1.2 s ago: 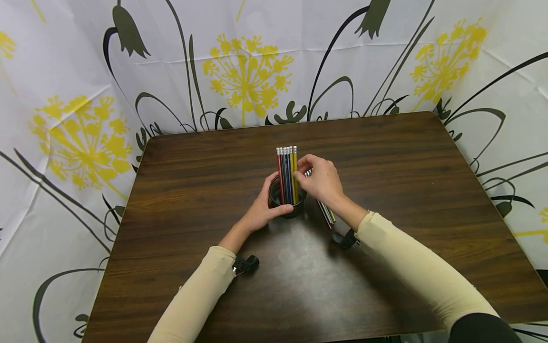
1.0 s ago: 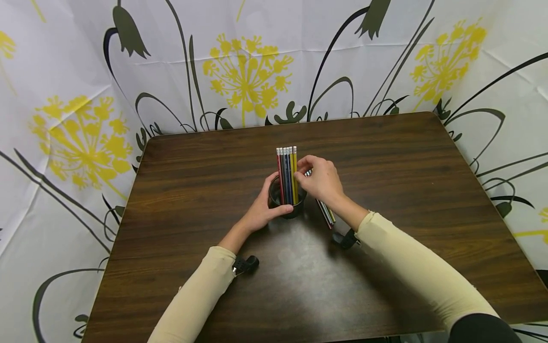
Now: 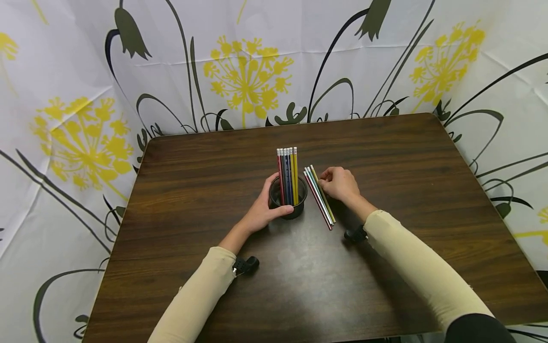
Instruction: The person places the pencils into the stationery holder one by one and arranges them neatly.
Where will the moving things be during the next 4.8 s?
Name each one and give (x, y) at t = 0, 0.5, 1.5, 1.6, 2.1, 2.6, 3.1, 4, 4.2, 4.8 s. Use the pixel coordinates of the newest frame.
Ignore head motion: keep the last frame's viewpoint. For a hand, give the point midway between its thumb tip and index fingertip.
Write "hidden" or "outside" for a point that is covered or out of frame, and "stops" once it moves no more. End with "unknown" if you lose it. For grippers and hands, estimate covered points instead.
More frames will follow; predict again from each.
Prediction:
yellow pencil: (323, 194) (327, 196) (316, 154) (309, 153) (282, 175) (279, 182) stops
right hand: (309, 180) (311, 182) (305, 140) (298, 140) (272, 165) (268, 177) (269, 177) (272, 175) (279, 171) (306, 181)

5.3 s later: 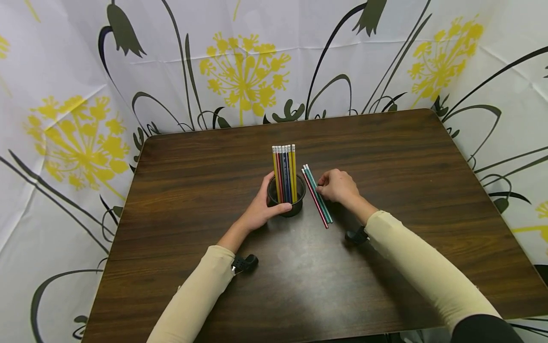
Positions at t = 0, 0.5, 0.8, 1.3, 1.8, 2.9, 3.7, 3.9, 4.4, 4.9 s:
teal pencil: (319, 193) (323, 194) (325, 191) (323, 150) (301, 167) (292, 174) stops
right hand: (308, 187) (311, 188) (312, 183) (312, 148) (292, 166) (283, 175) (292, 167) (300, 169) (302, 186) (308, 189)

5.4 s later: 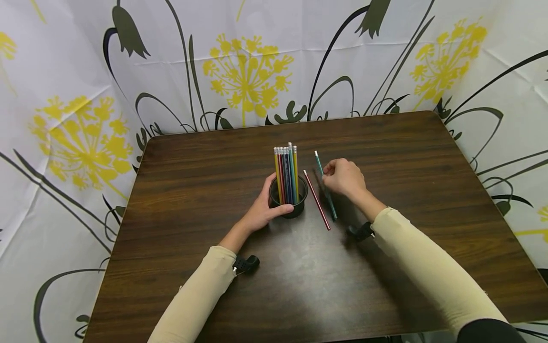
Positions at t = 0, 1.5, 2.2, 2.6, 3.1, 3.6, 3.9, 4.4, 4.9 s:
teal pencil: (325, 185) (290, 177) stops
red pencil: (317, 199) (317, 199) (317, 199) (317, 199) (317, 199) (317, 199) (317, 199) (317, 198) (318, 181)
right hand: (313, 176) (280, 177) (280, 176) (280, 176) (281, 176) (299, 167) (303, 182) (303, 188) (306, 170)

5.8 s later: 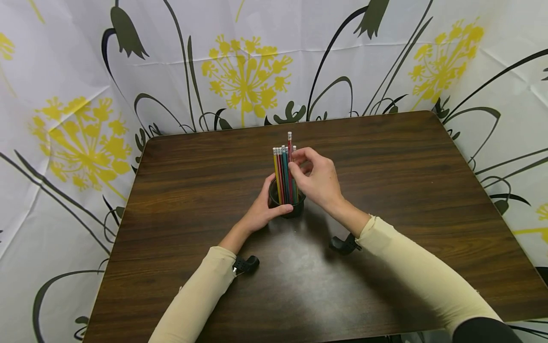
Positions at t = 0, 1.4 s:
right hand: (280, 161) (274, 172)

